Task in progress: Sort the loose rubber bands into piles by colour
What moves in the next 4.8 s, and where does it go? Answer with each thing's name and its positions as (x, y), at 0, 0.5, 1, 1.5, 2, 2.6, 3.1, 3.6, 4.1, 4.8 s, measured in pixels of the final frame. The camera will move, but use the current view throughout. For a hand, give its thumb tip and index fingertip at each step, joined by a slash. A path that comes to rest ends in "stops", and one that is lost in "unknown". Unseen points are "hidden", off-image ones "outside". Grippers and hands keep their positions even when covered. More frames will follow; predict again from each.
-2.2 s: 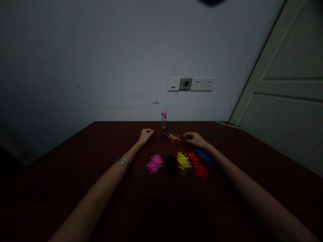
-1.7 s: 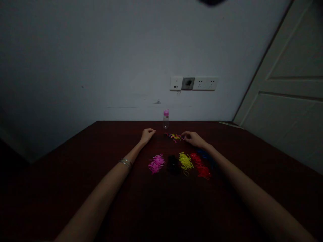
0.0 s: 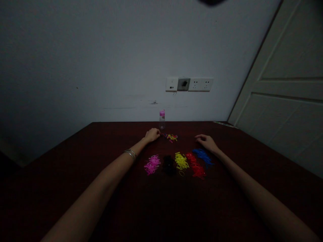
black rubber band: (160, 136) (157, 136) (166, 155) hidden hidden hidden hidden hidden hidden hidden
red rubber band: hidden hidden hidden hidden (176, 138) (175, 140) (187, 141) hidden hidden hidden
pink rubber band: hidden hidden hidden hidden hidden hidden hidden (170, 140) (170, 141) (154, 145)
left hand: (158, 136)/(160, 135) (156, 135)/(158, 135) (164, 155)/(166, 154) (148, 129)/(149, 133) (146, 129)/(147, 133) (148, 130)/(148, 134) (150, 133)/(150, 135) (169, 142)/(172, 140) (169, 141)/(169, 142) (152, 144)/(153, 145)
right hand: (198, 140)/(195, 138) (198, 140)/(195, 138) (198, 140)/(195, 138) (196, 141)/(194, 139) (177, 141)/(175, 137) (182, 144)/(176, 141) (191, 144)/(187, 141) (200, 142)/(198, 140) (200, 143)/(198, 141) (197, 142)/(195, 140)

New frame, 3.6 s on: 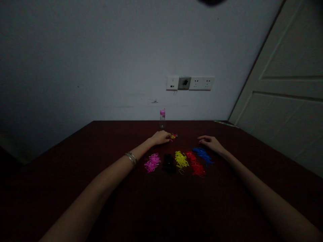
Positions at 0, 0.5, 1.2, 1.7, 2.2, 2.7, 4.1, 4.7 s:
pink rubber band: (171, 139) (170, 139) (154, 144) hidden hidden hidden hidden hidden
pink rubber band: hidden hidden hidden (177, 136) (177, 134) (159, 146) hidden hidden
black rubber band: hidden hidden hidden hidden hidden hidden (162, 136) (166, 149)
left hand: (169, 141)/(172, 139) (169, 140)/(169, 141) (152, 143)/(153, 143) (146, 130)/(147, 133) (146, 131)/(147, 134) (146, 132)/(147, 134) (160, 136)/(161, 136) (164, 147)/(166, 148)
right hand: (201, 142)/(198, 140) (200, 142)/(198, 140) (197, 141)/(195, 139) (180, 137)/(178, 134) (180, 136)/(177, 133) (163, 146)/(158, 143) (202, 139)/(201, 137) (202, 139)/(201, 138)

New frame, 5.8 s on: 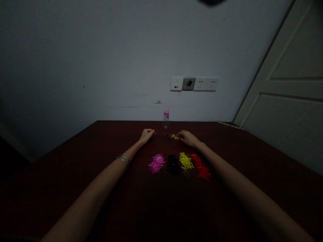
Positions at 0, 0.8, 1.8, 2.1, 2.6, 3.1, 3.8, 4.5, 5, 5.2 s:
yellow rubber band: (178, 137) (179, 136) (180, 150) hidden hidden hidden hidden hidden hidden hidden
yellow rubber band: hidden hidden hidden hidden (175, 137) (176, 137) (184, 154) hidden hidden hidden
left hand: (154, 131)/(155, 135) (154, 131)/(155, 135) (154, 132)/(155, 135) (156, 133)/(156, 135) (174, 139)/(176, 137) (175, 137)/(176, 137) (181, 155)/(183, 155) (161, 133)/(162, 136) stops
right hand: (181, 139)/(177, 137) (184, 138)/(179, 135) (186, 150)/(178, 147) (195, 141)/(190, 137) (203, 141)/(200, 140) (203, 141)/(200, 140) (203, 141)/(200, 140) (201, 140)/(198, 140) (177, 140)/(180, 140) (177, 140)/(179, 140)

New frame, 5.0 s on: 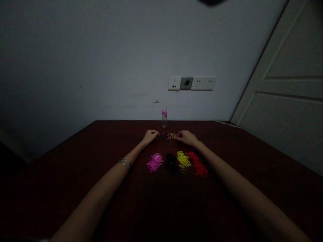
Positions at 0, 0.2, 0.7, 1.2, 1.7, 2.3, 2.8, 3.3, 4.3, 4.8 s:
red rubber band: (177, 137) (176, 137) (177, 139) (189, 146) hidden hidden hidden hidden hidden hidden
yellow rubber band: hidden hidden hidden hidden (172, 136) (169, 132) (168, 130) (171, 133) (180, 143) hidden
left hand: (158, 132)/(159, 136) (158, 132)/(159, 136) (158, 133)/(159, 136) (164, 138)/(164, 136) (171, 139)/(173, 139) (169, 129)/(169, 130) (167, 128)/(167, 128) (169, 130)/(170, 131) (180, 141)/(181, 142) (177, 145)/(178, 145)
right hand: (176, 139)/(178, 139) (176, 139)/(178, 139) (180, 140)/(180, 141) (191, 145)/(189, 146) (199, 142)/(198, 143) (198, 145)/(197, 144) (198, 146)/(197, 144) (189, 137)/(187, 135) (182, 138)/(180, 137) (183, 138)/(180, 138)

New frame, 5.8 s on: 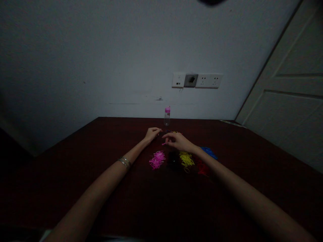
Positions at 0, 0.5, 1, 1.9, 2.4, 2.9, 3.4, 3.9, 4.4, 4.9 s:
yellow rubber band: hidden hidden (172, 133) (173, 131) (168, 130) (179, 141) (185, 149) hidden hidden hidden
left hand: (162, 130)/(162, 132) (161, 130)/(162, 132) (170, 132)/(170, 132) (171, 129)/(172, 129) (167, 129)/(166, 130) (176, 140)/(178, 141) (184, 148)/(184, 150) (182, 149)/(183, 149) (159, 128)/(159, 132) (155, 128)/(156, 132)
right hand: (168, 143)/(162, 139) (182, 134)/(178, 132) (206, 137)/(204, 136) (206, 138)/(204, 137) (206, 138)/(203, 137) (206, 138)/(203, 138) (206, 138)/(203, 138) (206, 139)/(203, 138) (204, 138)/(202, 138) (184, 134)/(180, 131)

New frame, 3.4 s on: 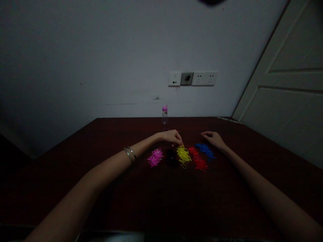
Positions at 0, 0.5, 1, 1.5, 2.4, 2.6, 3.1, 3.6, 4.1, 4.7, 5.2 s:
red rubber band: hidden hidden hidden (179, 131) (188, 144) hidden hidden hidden hidden hidden hidden
red rubber band: hidden hidden hidden hidden hidden hidden (177, 134) (181, 138) (187, 141) hidden hidden
left hand: (181, 145)/(181, 147) (179, 147)/(180, 146) (157, 127)/(157, 131) (153, 127)/(154, 131) (154, 128)/(155, 132) (159, 129)/(159, 130) (175, 136)/(177, 136) (179, 137)/(181, 138) (185, 140)/(187, 141) (156, 127)/(155, 131) (155, 126)/(155, 132)
right hand: (203, 135)/(201, 135) (203, 136)/(201, 135) (202, 135)/(199, 135) (182, 132)/(178, 129) (195, 145)/(188, 144) (194, 145)/(188, 144) (204, 135)/(202, 136) (203, 136)/(201, 137) (203, 136)/(201, 137) (199, 136)/(198, 136) (177, 133)/(175, 133)

